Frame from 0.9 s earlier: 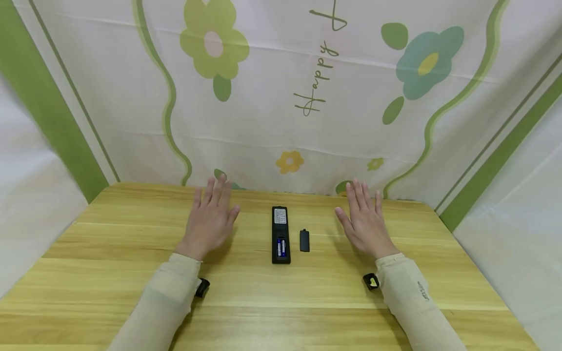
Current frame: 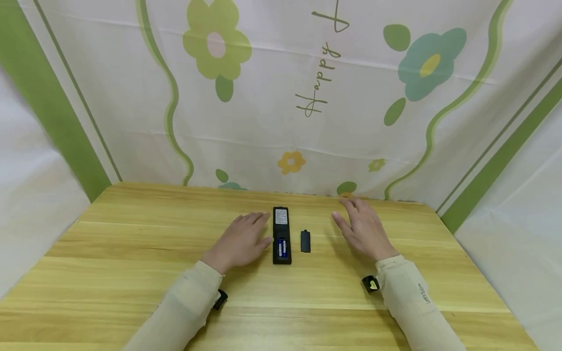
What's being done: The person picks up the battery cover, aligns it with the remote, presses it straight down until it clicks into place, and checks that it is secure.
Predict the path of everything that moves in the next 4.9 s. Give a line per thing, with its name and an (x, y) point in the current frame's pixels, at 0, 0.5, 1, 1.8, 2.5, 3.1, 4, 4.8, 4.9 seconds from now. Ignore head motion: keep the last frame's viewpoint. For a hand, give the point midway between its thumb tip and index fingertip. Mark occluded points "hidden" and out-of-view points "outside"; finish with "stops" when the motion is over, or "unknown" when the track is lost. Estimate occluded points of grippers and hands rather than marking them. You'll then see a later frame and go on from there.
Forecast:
left hand: (270, 227) (281, 244) stops
right hand: (337, 208) (329, 221) (323, 226) (313, 237) (303, 241) (302, 242) (305, 233) (308, 227) (307, 227)

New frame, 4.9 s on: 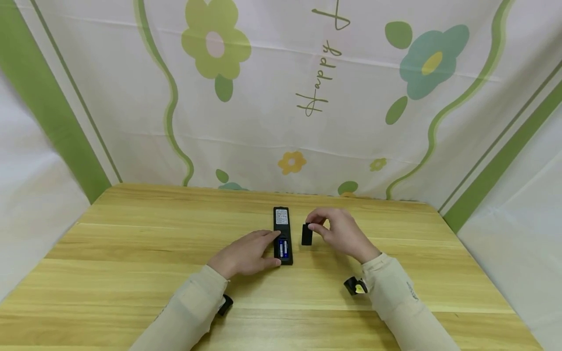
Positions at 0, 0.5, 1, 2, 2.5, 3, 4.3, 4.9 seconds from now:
black battery cover: (306, 234) (301, 235) (293, 240) (286, 246) stops
right hand: (308, 228) (302, 228) (294, 233) (288, 239) (286, 238) (285, 240) (282, 245) (283, 245)

